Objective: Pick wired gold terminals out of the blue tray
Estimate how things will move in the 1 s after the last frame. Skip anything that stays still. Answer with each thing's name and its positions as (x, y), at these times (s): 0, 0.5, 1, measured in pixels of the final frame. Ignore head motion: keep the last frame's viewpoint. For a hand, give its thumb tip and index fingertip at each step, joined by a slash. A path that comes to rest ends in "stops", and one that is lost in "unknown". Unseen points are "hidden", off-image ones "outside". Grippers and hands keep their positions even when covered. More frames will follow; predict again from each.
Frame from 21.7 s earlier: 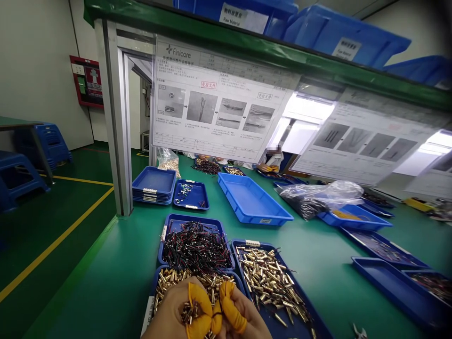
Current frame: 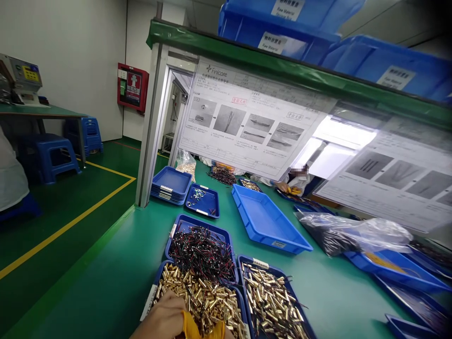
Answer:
left hand: outside (179, 323)/(190, 309) (166, 314)/(192, 308)

